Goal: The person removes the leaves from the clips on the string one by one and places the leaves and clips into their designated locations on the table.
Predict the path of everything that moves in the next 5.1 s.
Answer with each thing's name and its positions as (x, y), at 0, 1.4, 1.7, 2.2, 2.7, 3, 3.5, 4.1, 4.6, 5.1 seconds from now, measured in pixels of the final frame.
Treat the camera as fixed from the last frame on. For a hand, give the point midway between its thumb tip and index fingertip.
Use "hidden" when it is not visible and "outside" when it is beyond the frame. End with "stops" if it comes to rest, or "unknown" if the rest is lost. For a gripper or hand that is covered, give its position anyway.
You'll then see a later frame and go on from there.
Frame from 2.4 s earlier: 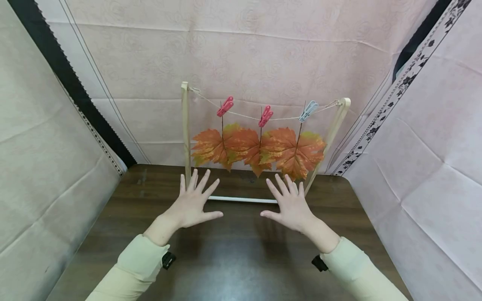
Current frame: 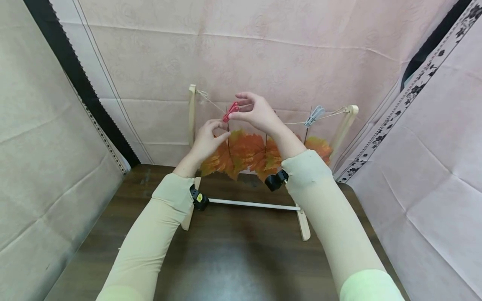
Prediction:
orange maple leaf: (224, 156) (218, 160) (218, 164) (213, 168) (200, 174) (198, 172) (191, 179) (173, 201) (161, 211) (165, 224)
red clothespin: (230, 112) (228, 111) (230, 109) (236, 102) (245, 99) (255, 102) (282, 133) (301, 170) (308, 192) (312, 207)
left hand: (227, 131) (223, 132) (224, 135) (221, 142) (215, 145) (213, 148) (203, 158) (187, 180) (180, 193) (180, 205)
right hand: (230, 104) (232, 103) (235, 101) (243, 95) (253, 92) (263, 97) (289, 129) (307, 171) (315, 194) (317, 210)

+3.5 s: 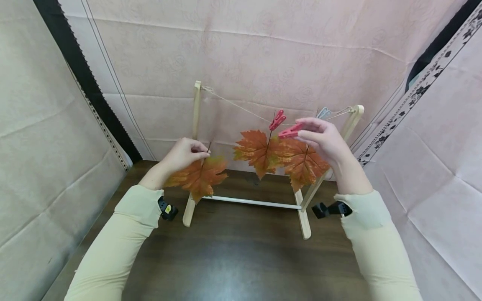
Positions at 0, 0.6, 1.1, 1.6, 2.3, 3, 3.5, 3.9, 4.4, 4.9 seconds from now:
orange maple leaf: (199, 176) (180, 199) (167, 209) (170, 221) (172, 223) (172, 227) (175, 231) stops
red clothespin: (290, 132) (307, 169) (313, 191) (316, 206) (315, 228) (314, 241) stops
left hand: (207, 155) (190, 177) (183, 190) (182, 202) (184, 200) (184, 206) (184, 199) (193, 188) (210, 168) (226, 148)
right hand: (294, 127) (311, 170) (317, 193) (320, 209) (317, 230) (317, 244) (319, 225) (322, 190) (310, 149) (293, 116)

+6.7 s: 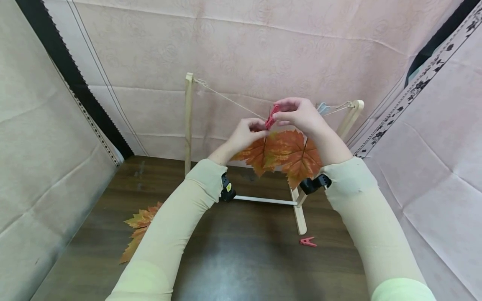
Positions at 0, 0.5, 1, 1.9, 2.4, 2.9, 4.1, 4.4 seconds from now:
orange maple leaf: (261, 152) (262, 153) (256, 160) (247, 171) (238, 174) (231, 173) (220, 164) (208, 175)
red clothespin: (273, 118) (273, 117) (275, 115) (288, 102) (295, 107) (308, 117) (320, 158) (321, 174)
left hand: (268, 131) (269, 130) (268, 132) (260, 143) (252, 145) (245, 145) (226, 144) (216, 152)
right hand: (272, 110) (274, 111) (277, 109) (294, 97) (300, 103) (312, 113) (324, 158) (325, 174)

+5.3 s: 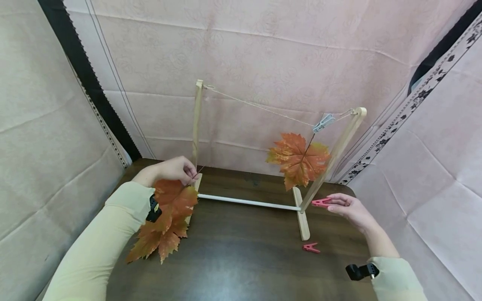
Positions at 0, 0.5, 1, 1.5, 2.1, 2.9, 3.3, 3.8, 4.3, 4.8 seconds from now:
orange maple leaf: (174, 203) (171, 211) (172, 221) (171, 224) (171, 226) (178, 213) stops
red clothespin: (322, 202) (327, 217) (335, 225) (331, 234) (326, 242) stops
left hand: (191, 182) (185, 193) (185, 200) (185, 201) (184, 201) (198, 174) (214, 164) (234, 150) (259, 140) (285, 135)
right hand: (326, 203) (329, 217) (336, 225) (334, 235) (333, 241) (349, 189) (352, 157) (353, 125) (336, 107) (324, 111)

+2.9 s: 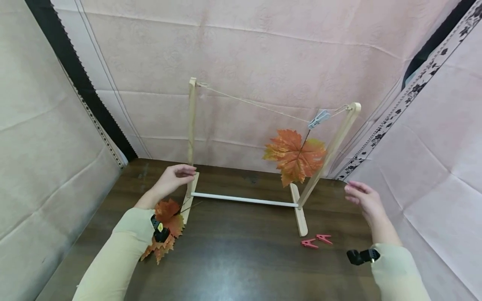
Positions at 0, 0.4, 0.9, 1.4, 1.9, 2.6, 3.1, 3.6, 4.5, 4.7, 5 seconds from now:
orange maple leaf: (297, 156) (297, 156) (297, 156) (297, 156) (297, 156) (297, 156) (302, 163) (302, 164) (293, 170) (288, 172) (279, 172)
light blue clothespin: (319, 119) (319, 119) (319, 119) (319, 119) (319, 119) (315, 122) (315, 123) (316, 121) (331, 105) (335, 102) (344, 106)
left hand: (194, 174) (210, 162) (230, 148) (254, 138) (280, 132) (307, 139) (306, 140) (307, 139) (303, 145) (298, 147) (289, 147)
right hand: (345, 185) (348, 153) (348, 120) (330, 103) (319, 107) (319, 115) (319, 116) (319, 116) (338, 99) (344, 96) (353, 100)

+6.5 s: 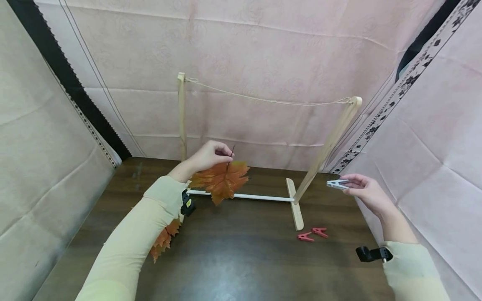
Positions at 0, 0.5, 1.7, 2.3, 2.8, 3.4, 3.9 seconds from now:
orange maple leaf: (222, 180) (210, 187) (164, 208) (156, 225) stops
light blue clothespin: (337, 184) (336, 198) (324, 214) (324, 224) (323, 232) (321, 238) (321, 240)
left hand: (231, 159) (221, 161) (178, 183) (161, 207) (167, 212) (171, 206) unknown
right hand: (341, 185) (338, 199) (325, 216) (326, 227) (328, 235) (326, 239) unknown

